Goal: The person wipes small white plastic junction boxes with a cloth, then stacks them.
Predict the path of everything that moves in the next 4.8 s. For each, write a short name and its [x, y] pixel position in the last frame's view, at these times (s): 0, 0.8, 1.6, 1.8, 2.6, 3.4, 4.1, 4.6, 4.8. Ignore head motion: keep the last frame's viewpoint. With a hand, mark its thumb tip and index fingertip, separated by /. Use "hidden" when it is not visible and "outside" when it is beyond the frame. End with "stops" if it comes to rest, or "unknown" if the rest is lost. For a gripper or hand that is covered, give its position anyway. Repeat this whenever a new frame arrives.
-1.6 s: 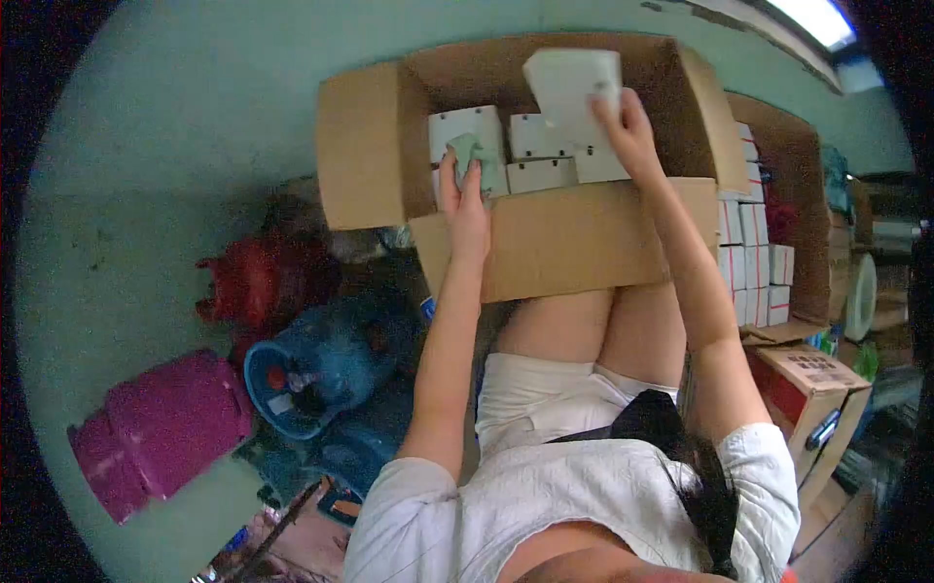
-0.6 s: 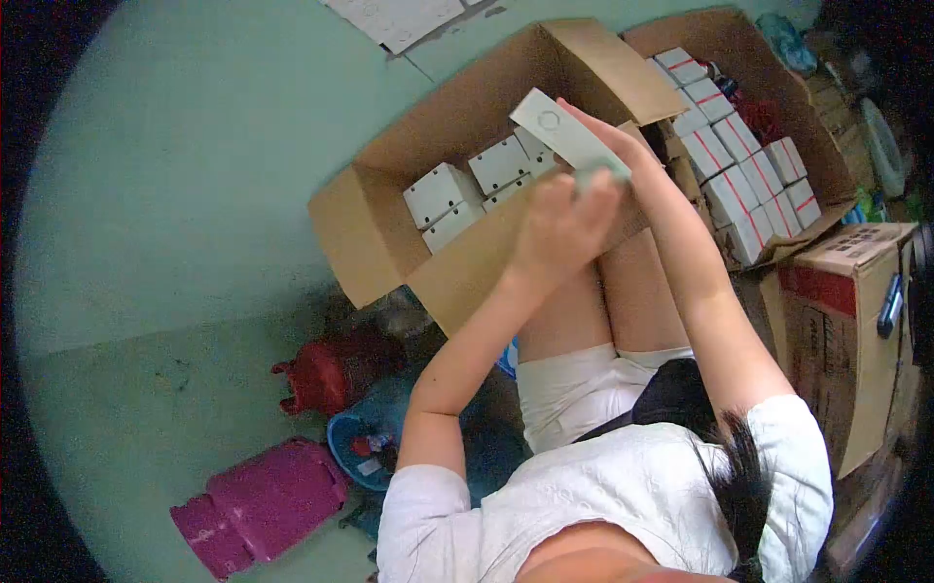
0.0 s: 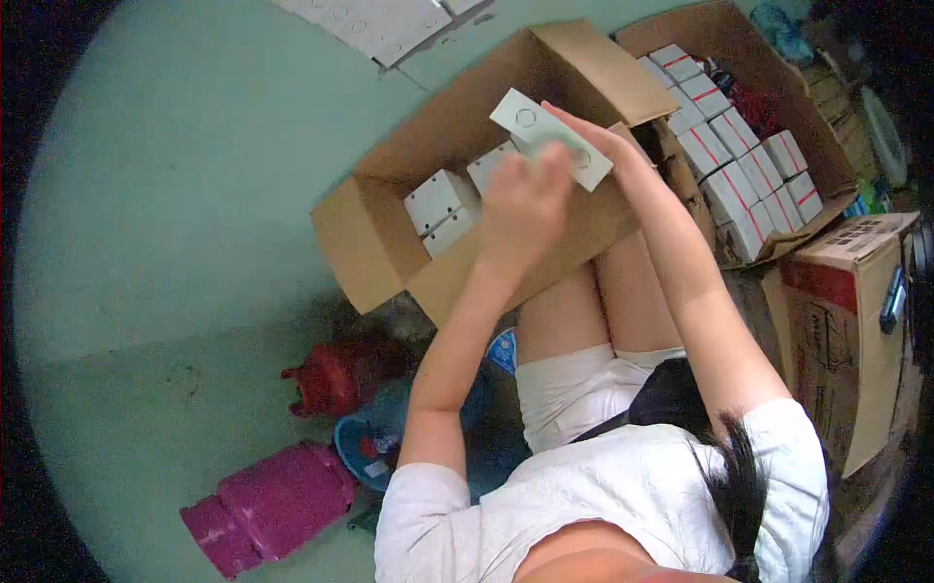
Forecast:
white plastic junction box: [550, 138] [559, 149] [537, 132] [532, 124] [543, 108] [523, 123] [529, 118] stops
green cloth: [550, 146] [567, 181] [542, 177] [520, 147] [565, 154] [536, 151] [521, 152] [546, 149] [496, 141]
left hand: [547, 177]/[553, 153] [545, 205]/[562, 175] [539, 206]/[561, 174] [519, 183]/[533, 152] [552, 178]/[560, 154] [534, 182]/[535, 149] [533, 184]/[527, 151] [550, 181]/[552, 146] [518, 165]/[509, 134]
right hand: [546, 104]/[520, 131] [550, 106]/[523, 136] [550, 111]/[524, 139] [554, 108]/[528, 129] [569, 103]/[537, 110] [553, 110]/[522, 118] [569, 99]/[528, 103] stops

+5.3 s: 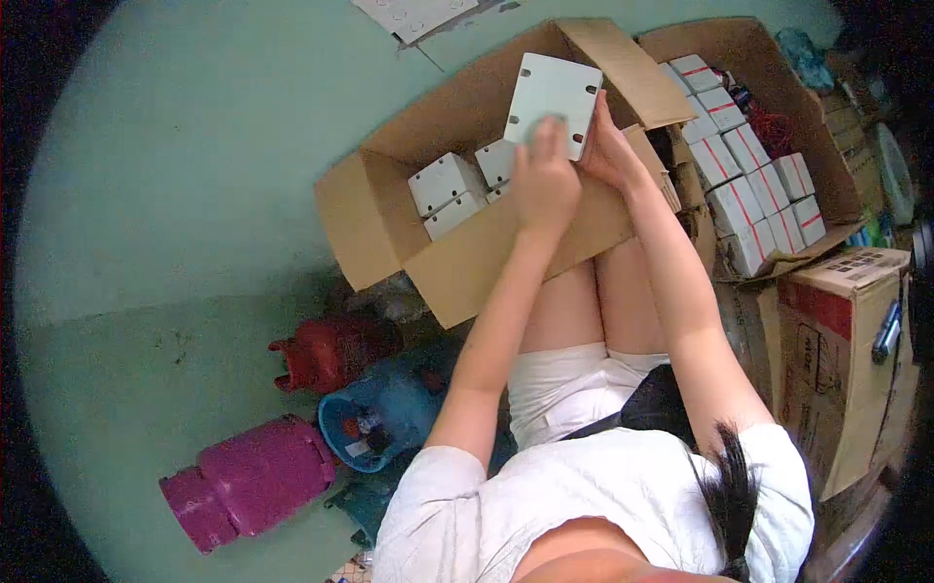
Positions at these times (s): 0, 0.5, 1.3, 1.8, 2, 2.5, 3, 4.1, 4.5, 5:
white plastic junction box: [553, 105] [552, 113] [544, 117] [534, 122] [535, 122] [546, 123] [527, 135] [558, 168] [558, 168] [545, 167]
green cloth: [546, 131] [585, 142] [567, 111] [551, 107] [540, 87] [532, 106] [565, 131] [588, 140] [580, 138] [564, 121]
left hand: [547, 152]/[543, 123] [576, 167]/[582, 136] [563, 134]/[553, 100] [573, 136]/[573, 105] [556, 119]/[548, 91] [538, 133]/[529, 98] [573, 164]/[583, 141] [574, 158]/[586, 150] [566, 155]/[576, 147] [502, 120]/[517, 112]
right hand: [602, 91]/[555, 92] [598, 95]/[557, 107] [590, 96]/[551, 103] [580, 100]/[549, 107] [579, 98]/[544, 107] [591, 95]/[551, 106] [574, 107]/[541, 122] [591, 99]/[533, 134] [592, 100]/[535, 134] [554, 163]/[536, 140]

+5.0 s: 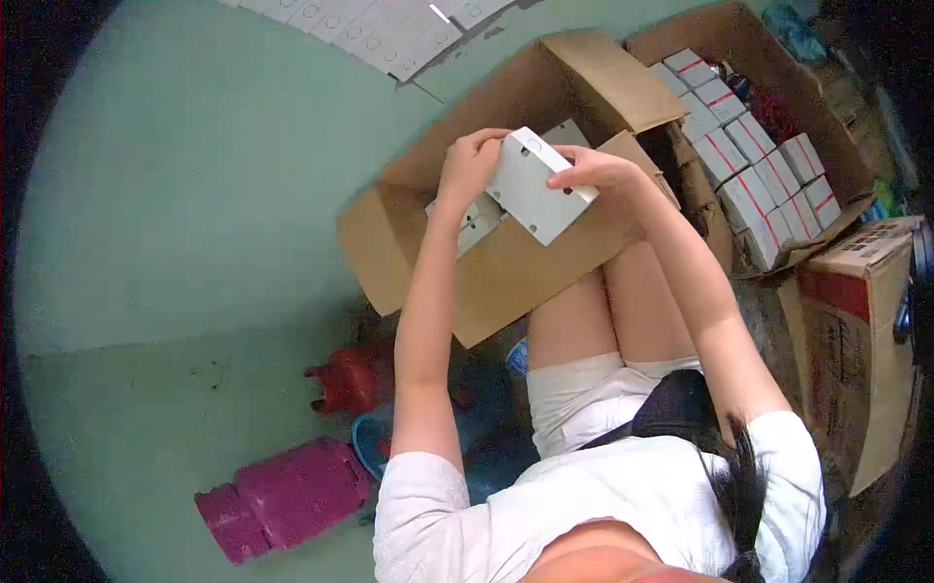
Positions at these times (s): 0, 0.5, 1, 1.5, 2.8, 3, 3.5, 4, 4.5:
white plastic junction box: [539, 185] [525, 144] [547, 142] [543, 137] [558, 142] [569, 160] [558, 133] [564, 135] [550, 138]
green cloth: [545, 138] [520, 121] [549, 150] [489, 125] [501, 101] [517, 119] [546, 135] [509, 109] [532, 104]
left hand: [492, 145]/[507, 135] [529, 169]/[533, 126] [553, 184]/[556, 141] [532, 156]/[523, 118] [517, 149]/[529, 107] [507, 157]/[507, 107] [544, 162]/[567, 126] [534, 155]/[552, 109] [544, 132]/[569, 103]
right hand: [544, 180]/[529, 159] [550, 167]/[548, 127] [553, 157]/[563, 134] [550, 152]/[560, 129] [551, 89]/[537, 128] [553, 98]/[537, 133] [555, 93]/[533, 124] [551, 96]/[528, 127] [559, 97]/[525, 126]

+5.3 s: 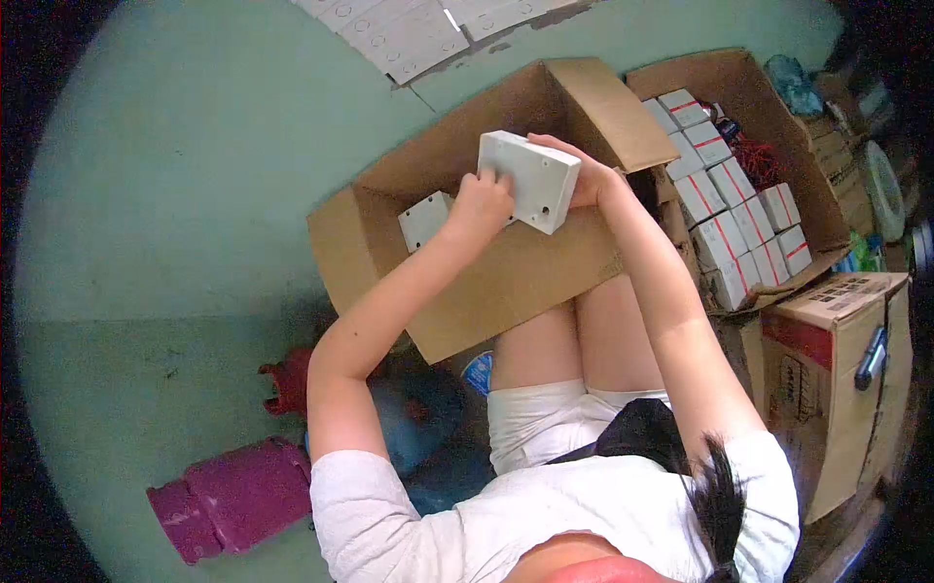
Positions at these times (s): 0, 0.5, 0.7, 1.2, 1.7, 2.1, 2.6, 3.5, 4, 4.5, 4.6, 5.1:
white plastic junction box: [528, 179] [532, 179] [536, 179] [544, 166] [547, 160] [546, 164] [546, 164] [543, 164] stops
green cloth: [498, 179] [498, 174] [537, 202] [566, 198] [562, 200] [548, 155] [547, 144] [550, 147] [555, 162] [564, 191] [561, 196] [554, 200]
left hand: [491, 201]/[492, 197] [492, 200]/[495, 196] [515, 211]/[526, 203] [562, 206]/[563, 199] [551, 214]/[554, 196] [544, 167]/[544, 151] [534, 155]/[532, 141] [530, 165]/[534, 135] [532, 173]/[541, 159] [536, 196]/[534, 185] [540, 203]/[541, 192] [534, 207]/[529, 191]
right hand: [538, 133]/[513, 160] [540, 135]/[517, 162] [542, 137]/[516, 163] [559, 130]/[524, 152] [577, 127]/[530, 136] [570, 124]/[534, 142] [564, 124]/[534, 141] [565, 121]/[531, 142] [559, 126]/[533, 147] [560, 128]/[527, 145] stops

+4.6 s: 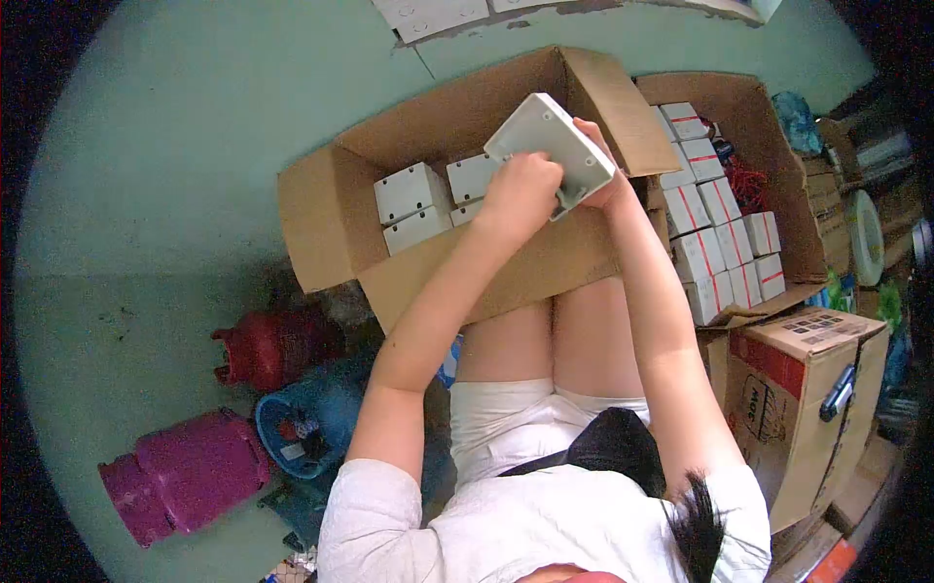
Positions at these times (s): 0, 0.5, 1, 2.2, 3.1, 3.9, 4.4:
white plastic junction box: [552, 156] [548, 159] [551, 157] [575, 132] hidden hidden hidden
green cloth: [565, 188] [556, 191] [555, 144] [459, 166] [455, 206] stops
left hand: [541, 192]/[543, 181] [534, 195]/[531, 177] [565, 157]/[560, 142] [447, 184]/[430, 159] [444, 223]/[439, 192] [448, 223]/[438, 189] [455, 217]/[434, 192]
right hand: [576, 118]/[536, 128] [570, 121]/[533, 134] [581, 118]/[548, 127] [622, 106]/[569, 91] unknown

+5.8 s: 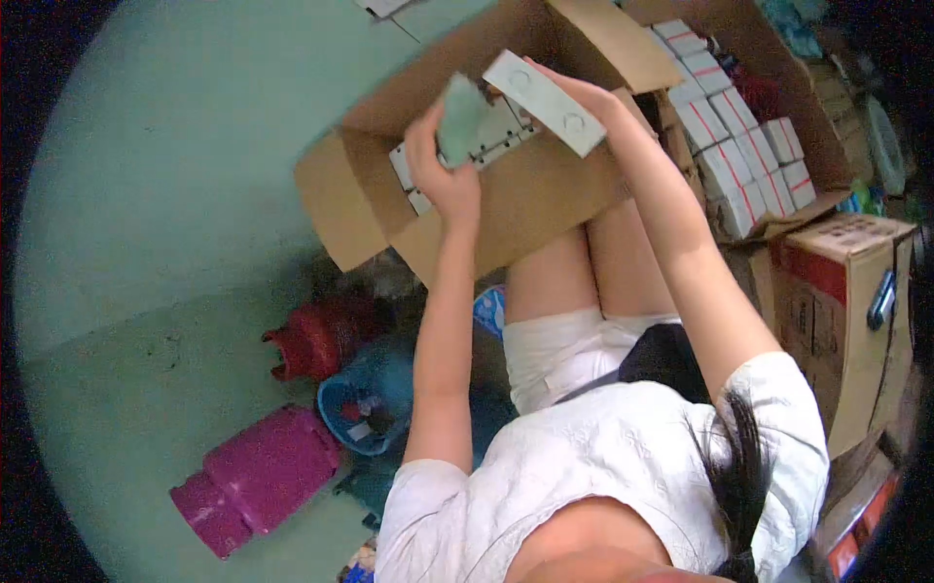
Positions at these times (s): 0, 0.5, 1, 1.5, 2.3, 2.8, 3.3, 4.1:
green cloth: [461, 120] [490, 112] [517, 105] [549, 99] [591, 121] [583, 117] [560, 87] [575, 99]
white plastic junction box: [544, 103] [541, 99] [537, 96] [532, 91] [531, 97] [526, 96] [538, 104] [526, 89]
left hand: [460, 139]/[446, 105] [543, 111]/[527, 73] unknown
right hand: [531, 66]/[499, 80] [563, 190]/[539, 203] unknown

